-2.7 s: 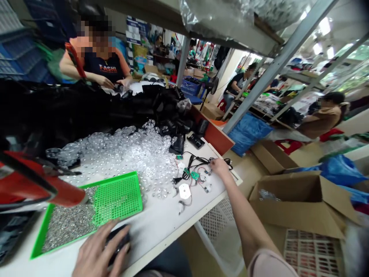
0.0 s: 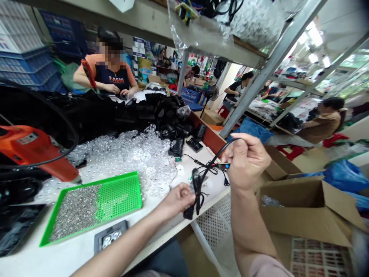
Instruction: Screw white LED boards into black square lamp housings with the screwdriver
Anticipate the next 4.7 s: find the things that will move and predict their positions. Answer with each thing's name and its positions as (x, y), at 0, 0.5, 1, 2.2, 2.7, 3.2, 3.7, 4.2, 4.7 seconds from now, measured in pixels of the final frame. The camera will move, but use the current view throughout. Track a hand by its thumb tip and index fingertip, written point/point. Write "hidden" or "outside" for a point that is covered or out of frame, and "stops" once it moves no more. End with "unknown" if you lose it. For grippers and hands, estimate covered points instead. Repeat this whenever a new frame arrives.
white LED board with wired power cord: (180, 187) (134, 206) (148, 207) (130, 246) (129, 244) (130, 241) (128, 241) (128, 238) (130, 238)
black square lamp housing: (111, 238) (111, 238) hidden (95, 257) (89, 254) (98, 250) stops
left hand: (196, 192)/(195, 191) (131, 205)/(136, 206) (127, 210)/(133, 214) (106, 272)/(101, 241) (100, 265)/(101, 240) (107, 249)/(105, 237) stops
right hand: (236, 141)/(230, 139) (189, 163)/(183, 166) (135, 240)/(136, 195) (110, 258)/(103, 257) (113, 263)/(107, 254) (151, 232)/(154, 226) (117, 264)/(115, 252) (130, 270)/(125, 266) (130, 276)/(136, 256)

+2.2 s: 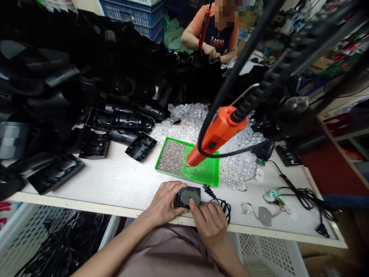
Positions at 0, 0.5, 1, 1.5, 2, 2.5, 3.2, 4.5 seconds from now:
left hand: (185, 208)/(187, 186) (186, 203)/(187, 186) (189, 195)/(187, 185) (189, 193)/(187, 185) (188, 192)/(186, 184) (188, 192)/(186, 184) (189, 191)/(186, 182) (182, 193)/(187, 183)
right hand: (195, 205)/(191, 200) (194, 208)/(190, 199) (226, 210)/(226, 206) (196, 211)/(195, 202) (206, 225)/(202, 218) (201, 226)/(205, 215) (186, 225)/(184, 223) (194, 199)/(187, 192)

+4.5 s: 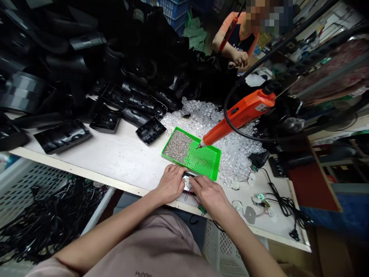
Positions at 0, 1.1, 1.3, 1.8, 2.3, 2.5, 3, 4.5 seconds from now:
orange electric screwdriver: (242, 114) (228, 112) (249, 118) (250, 150) (239, 151) (268, 152) (250, 175) (269, 185)
left hand: (182, 180)/(188, 172) (191, 185)/(196, 176) (191, 187)/(195, 172) (190, 183)/(192, 176) stops
right hand: (194, 186)/(188, 179) (202, 126)/(223, 108) (222, 131)/(237, 116) (236, 151)/(230, 138) (223, 153)/(218, 142) (246, 154)/(237, 139) (237, 180)/(222, 156) (242, 178)/(227, 158)

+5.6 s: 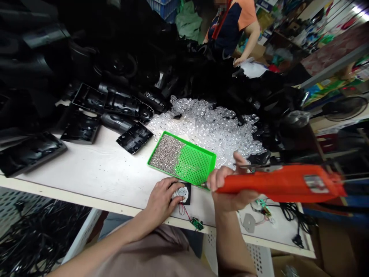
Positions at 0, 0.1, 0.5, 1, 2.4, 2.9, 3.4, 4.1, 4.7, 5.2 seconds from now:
orange electric screwdriver: (280, 185) (256, 193) (235, 196) (280, 210) (302, 256) (234, 200) (251, 210) (240, 158) (238, 160) (256, 199)
left hand: (181, 195)/(182, 186) (181, 195)/(183, 186) (182, 196)/(184, 187) (177, 198)/(183, 184) (176, 206)/(177, 185) (176, 198)/(179, 183) (175, 197)/(179, 183) (173, 195)/(175, 178) (173, 196)/(175, 181) (176, 198)/(177, 181)
right hand: (257, 194)/(236, 156) (243, 204)/(221, 165) (214, 205)/(203, 175) (257, 222)/(227, 176) (275, 273)/(235, 197) (209, 209)/(201, 183) (226, 209)/(213, 178) (222, 162)/(215, 150) (218, 164)/(214, 151) (238, 213)/(215, 165)

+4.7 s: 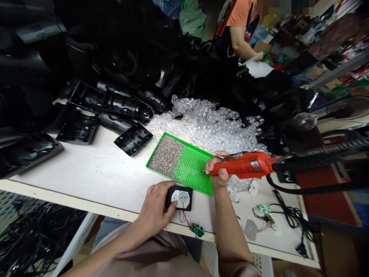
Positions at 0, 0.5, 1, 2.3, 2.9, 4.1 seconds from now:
orange electric screwdriver: (242, 166) (265, 219) (222, 214) (240, 244) (225, 213) hidden
left hand: (172, 200)/(175, 185) (175, 202)/(177, 185) (175, 204)/(177, 186) (171, 208)/(173, 207) (178, 208)/(177, 187) (177, 205)/(177, 187)
right hand: (220, 170)/(216, 155) (243, 233)/(217, 174) (197, 223)/(188, 182) (213, 263)/(187, 198) (203, 222)/(191, 184) unknown

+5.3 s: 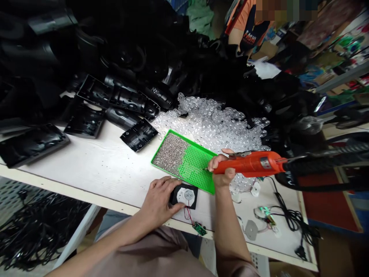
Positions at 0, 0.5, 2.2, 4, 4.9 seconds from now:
orange electric screwdriver: (251, 165) (294, 205) hidden (199, 239) (199, 239)
white LED board with wired power cord: (186, 196) (186, 196) (185, 197) (83, 251) hidden
left hand: (180, 202)/(181, 183) (182, 204)/(182, 184) (184, 210)/(181, 182) outside unknown
right hand: (230, 169)/(223, 154) (272, 209)/(244, 163) unknown

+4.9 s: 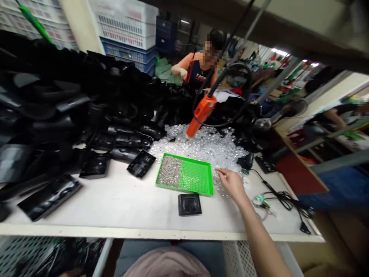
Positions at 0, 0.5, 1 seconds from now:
clear plastic lens: (217, 170) (223, 168) (202, 223)
right hand: (216, 174)/(212, 174) (224, 164)/(222, 167) (212, 225)/(207, 223)

